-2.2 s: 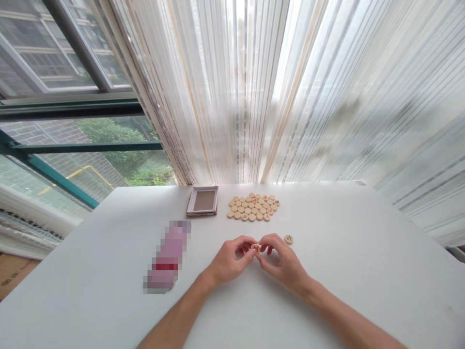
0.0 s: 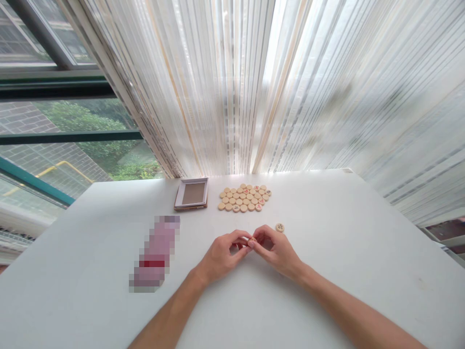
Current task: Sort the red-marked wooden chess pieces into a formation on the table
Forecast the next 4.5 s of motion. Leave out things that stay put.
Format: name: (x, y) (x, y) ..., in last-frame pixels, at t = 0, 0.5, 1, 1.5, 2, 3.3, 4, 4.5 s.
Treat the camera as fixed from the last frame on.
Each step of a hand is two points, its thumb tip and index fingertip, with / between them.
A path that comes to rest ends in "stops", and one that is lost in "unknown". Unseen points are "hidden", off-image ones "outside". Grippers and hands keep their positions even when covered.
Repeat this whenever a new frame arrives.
left hand: (251, 247)/(253, 239) (250, 245)/(251, 237) (249, 242)/(247, 236) (249, 242)/(245, 240) (246, 238)/(245, 239) (250, 248)/(250, 239) (251, 249)/(250, 239) (247, 242)/(248, 238)

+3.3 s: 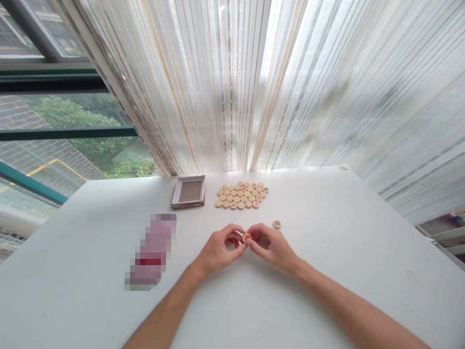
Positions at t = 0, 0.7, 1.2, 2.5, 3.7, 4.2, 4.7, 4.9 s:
left hand: (247, 245)/(247, 236) (249, 245)/(248, 236) (245, 239)/(246, 234) (243, 236)/(243, 236) (247, 245)/(246, 234) stops

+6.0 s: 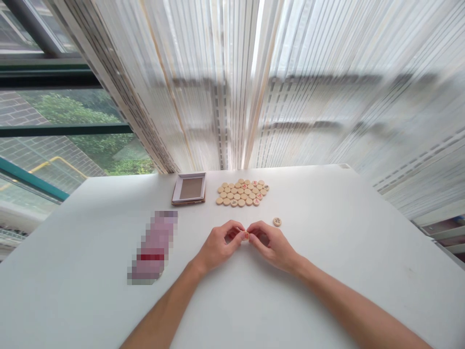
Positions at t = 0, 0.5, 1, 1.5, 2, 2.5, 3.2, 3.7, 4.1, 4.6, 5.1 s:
round wooden chess piece with red character: (246, 236) (246, 233) (244, 233) (244, 232) (241, 230) (244, 231) (266, 222) stops
left hand: (245, 234)/(245, 233) (244, 236)/(245, 232) (247, 240)/(246, 230) (246, 238)/(244, 229) (243, 235)/(243, 227) (247, 235)/(243, 228) (269, 227)/(266, 221) stops
right hand: (251, 236)/(247, 235) (251, 235)/(247, 233) (251, 234)/(247, 233) (277, 213)/(274, 211) (284, 228)/(279, 217) (282, 226)/(279, 221) stops

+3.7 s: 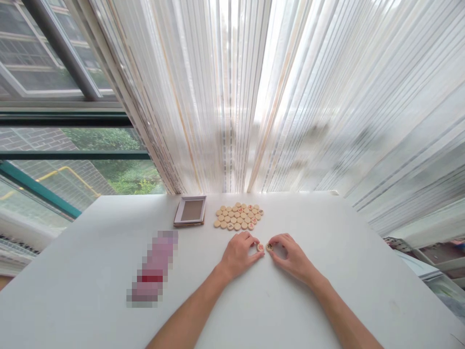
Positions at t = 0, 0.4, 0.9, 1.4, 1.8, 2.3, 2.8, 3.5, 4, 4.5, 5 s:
round wooden chess piece with dark character: (261, 211) (261, 211) (261, 211) (261, 211) (261, 211) (261, 211) (275, 222) (267, 237) (241, 253) (233, 260) (233, 259)
left hand: (262, 253)/(260, 246) (262, 252)/(260, 246) (262, 253)/(260, 246) (262, 253)/(260, 246) (257, 242)/(258, 238) (260, 252)/(261, 245) (260, 251)/(262, 249) (255, 236)/(256, 235) (240, 253)/(238, 250) (233, 265)/(233, 255) (232, 263)/(234, 254)
right hand: (272, 250)/(270, 247) (273, 250)/(270, 246) (272, 250)/(270, 245) (273, 251)/(270, 245) (278, 232)/(271, 227) (270, 218)/(260, 211) (276, 226)/(274, 222) (271, 242)/(268, 232) (243, 260)/(238, 247) (236, 266)/(232, 258) (239, 265)/(233, 254)

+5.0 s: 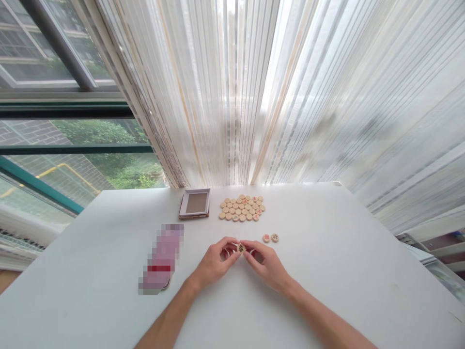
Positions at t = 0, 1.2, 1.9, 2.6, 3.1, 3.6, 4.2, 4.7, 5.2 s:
left hand: (240, 253)/(241, 244) (241, 255)/(242, 247) (243, 260)/(246, 253) (241, 257)/(244, 249) (240, 254)/(243, 248) (242, 254)/(239, 251) (239, 249)/(239, 252) (238, 249)/(239, 250) (242, 257)/(241, 247)
right hand: (246, 254)/(240, 244) (245, 252)/(243, 250) (243, 252)/(246, 254) (248, 250)/(244, 251) (246, 255)/(242, 250) (244, 259)/(241, 254) (245, 258)/(241, 253) (246, 256)/(241, 252) (247, 253)/(242, 246)

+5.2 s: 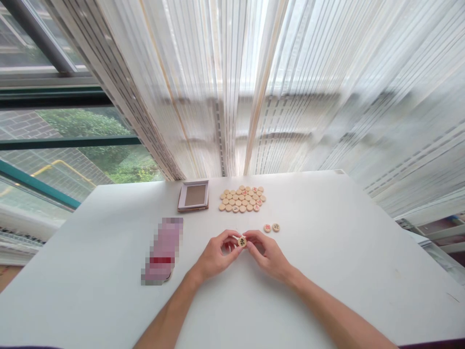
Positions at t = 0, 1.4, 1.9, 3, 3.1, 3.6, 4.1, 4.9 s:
right hand: (248, 243)/(243, 237) (248, 242)/(246, 244) (247, 246)/(244, 241) (245, 249)/(241, 243) (246, 247)/(242, 242) (249, 242)/(244, 239) (248, 242)/(245, 241) (245, 243)/(248, 245)

